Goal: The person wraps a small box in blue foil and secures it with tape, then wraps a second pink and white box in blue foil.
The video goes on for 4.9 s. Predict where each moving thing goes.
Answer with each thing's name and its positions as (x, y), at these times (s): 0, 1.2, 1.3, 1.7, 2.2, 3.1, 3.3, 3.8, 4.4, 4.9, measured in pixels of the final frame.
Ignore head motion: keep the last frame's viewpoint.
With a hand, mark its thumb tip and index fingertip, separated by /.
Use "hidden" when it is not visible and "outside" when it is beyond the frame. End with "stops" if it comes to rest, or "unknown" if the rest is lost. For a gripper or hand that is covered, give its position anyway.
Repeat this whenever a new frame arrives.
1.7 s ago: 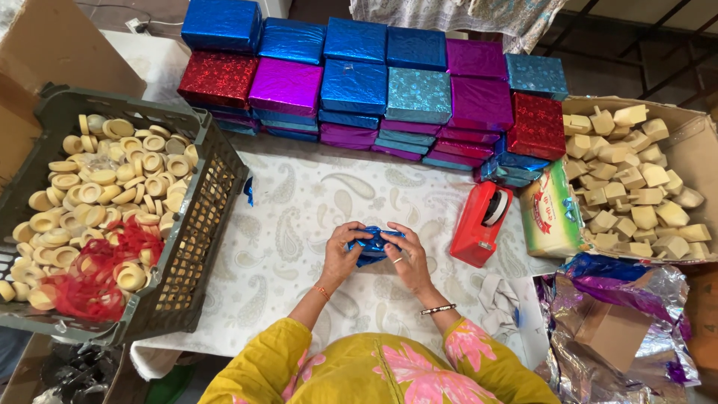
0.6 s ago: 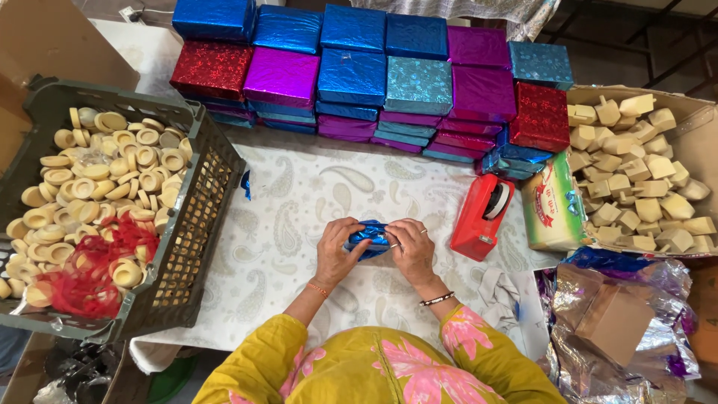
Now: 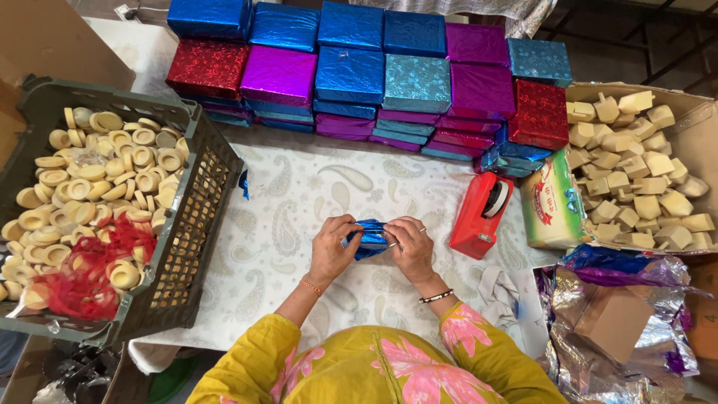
right hand: (387, 233)/(386, 226) (385, 244)/(385, 230) (387, 243)/(385, 230) (387, 241)/(385, 230) (410, 233)/(411, 222) (405, 233)/(397, 225) (398, 239)/(395, 227) (400, 233)/(393, 222) (390, 237)/(384, 226) (391, 237)/(385, 225)

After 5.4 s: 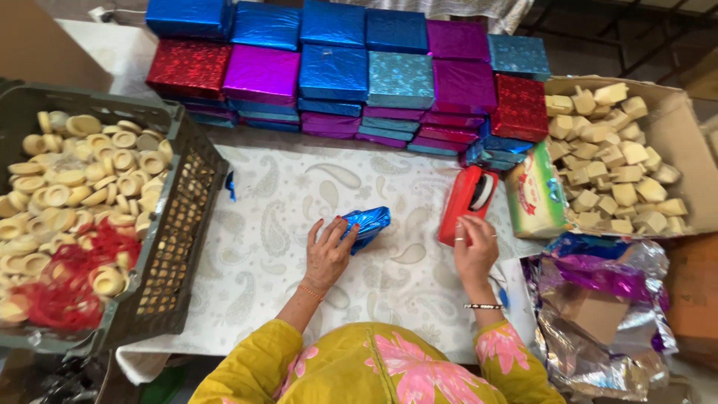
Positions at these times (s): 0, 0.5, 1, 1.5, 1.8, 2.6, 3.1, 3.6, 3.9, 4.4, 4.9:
right hand: (458, 227)/(458, 219) (481, 223)/(485, 224) (484, 214)/(482, 218) (476, 228)/(480, 223) (474, 233)/(484, 231) (470, 236)/(475, 237) (483, 235)/(473, 238) (472, 235)/(471, 236) (479, 237)/(477, 238) (478, 237)/(477, 237) (472, 241)/(470, 242)

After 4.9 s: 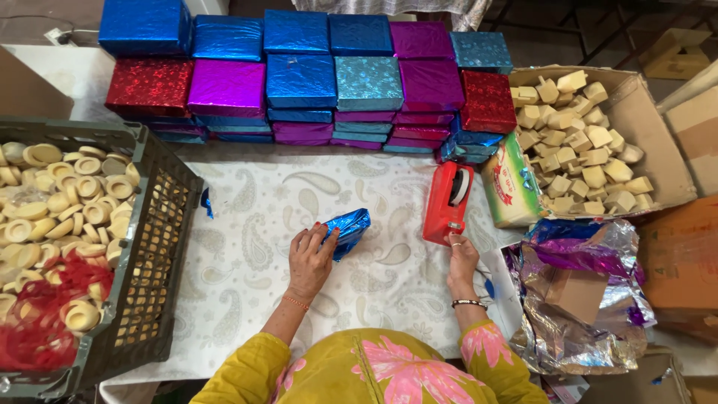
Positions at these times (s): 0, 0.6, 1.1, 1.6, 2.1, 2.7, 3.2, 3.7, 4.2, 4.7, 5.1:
small box wrapped in blue foil: (348, 229) (347, 229) (343, 227) (343, 227) (342, 230) (341, 231) (334, 220) (353, 212) (360, 220) (361, 240) (363, 242)
piece of clear tape: (453, 232) (394, 233) (349, 233) hidden hidden hidden hidden hidden hidden hidden hidden
left hand: (332, 242)/(336, 230) (333, 243)/(337, 231) (331, 248)/(339, 233) (332, 248)/(338, 235) (331, 246)/(336, 233) (337, 253)/(308, 220) (324, 235)/(311, 224) (335, 235)/(334, 227) (342, 259)/(329, 244) (347, 270)/(317, 227) (359, 264)/(337, 219)
right hand: (453, 234)/(451, 236) (398, 240)/(396, 238) (352, 232)/(355, 241) (352, 234)/(369, 249) (362, 244)/(370, 251) (387, 260)/(387, 263) (390, 262)/(388, 263) (368, 256)/(363, 243) (381, 240)/(384, 224) (381, 257)/(382, 232) (378, 259)/(378, 230)

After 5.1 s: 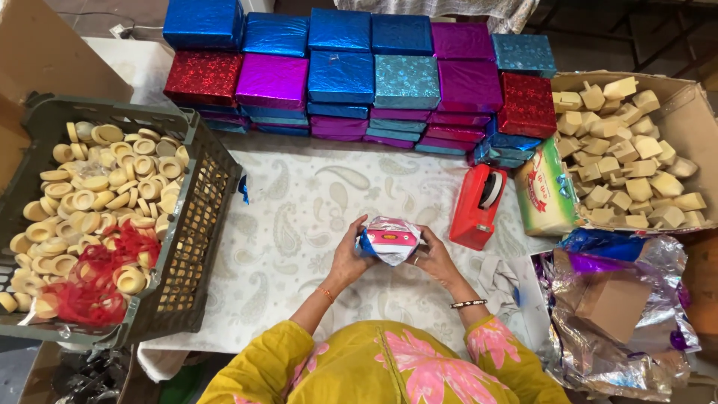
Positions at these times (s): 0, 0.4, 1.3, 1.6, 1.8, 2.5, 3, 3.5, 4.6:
small box wrapped in blue foil: (389, 240) (390, 241) (397, 265) (401, 263) (398, 253) (388, 247) (390, 246) (397, 248) (388, 243)
left hand: (384, 261)/(365, 215) (389, 259)/(368, 213) (409, 246)/(417, 246) (414, 245)/(419, 246) (410, 249)/(409, 218) (387, 263)/(371, 231) (384, 252)/(373, 228) (413, 271)/(403, 251) (380, 260)/(364, 227)
right hand: (404, 258)/(405, 229) (400, 260)/(405, 223) (398, 271)/(404, 247) (403, 270)/(406, 240) (402, 269)/(400, 238) (391, 263)/(398, 234) (394, 267)/(407, 225) (404, 259)/(403, 237) (393, 260)/(401, 232)

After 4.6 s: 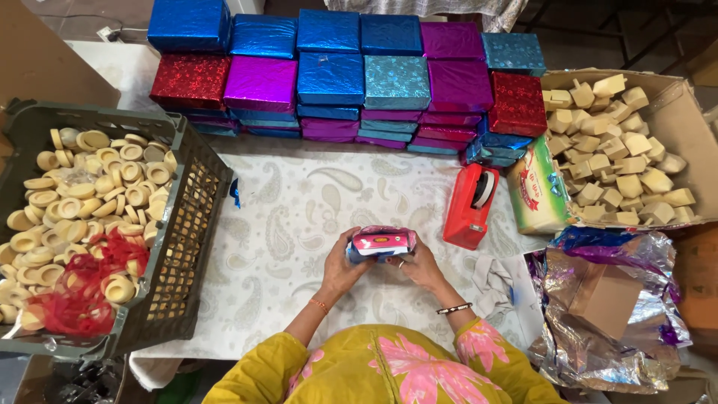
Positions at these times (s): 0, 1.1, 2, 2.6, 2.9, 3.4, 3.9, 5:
left hand: (374, 261)/(357, 228) (376, 249)/(362, 242) (365, 264)/(364, 246) (362, 267)/(343, 235) (363, 267)/(344, 247) (366, 272)/(356, 252) (374, 275)/(360, 243) (358, 266)/(362, 251)
right hand: (387, 261)/(395, 232) (383, 243)/(388, 238) (383, 241)/(387, 239) (387, 247)/(396, 226) (402, 261)/(416, 232) (436, 258)/(415, 245) (429, 259)/(407, 247) (431, 255)/(408, 247)

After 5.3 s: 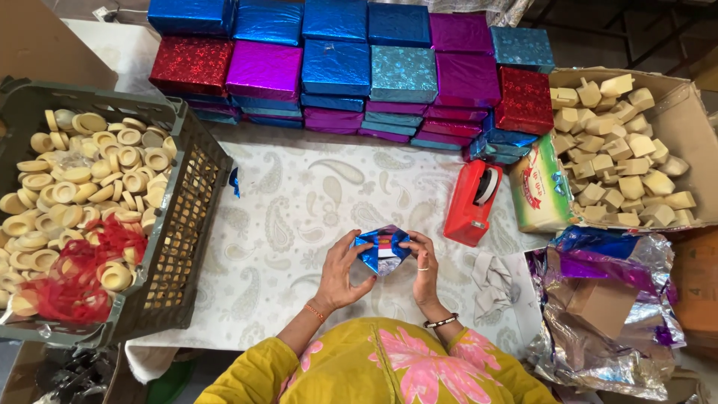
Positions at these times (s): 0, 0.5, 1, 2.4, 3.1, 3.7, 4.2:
left hand: (372, 279)/(370, 245) (369, 265)/(369, 247) (363, 270)/(369, 247) (374, 255)/(370, 248) stops
right hand: (427, 252)/(401, 245) (408, 271)/(399, 247) (409, 275)/(396, 247) (386, 256)/(401, 238) (406, 269)/(411, 242) (392, 253)/(391, 249) (390, 247)/(395, 243)

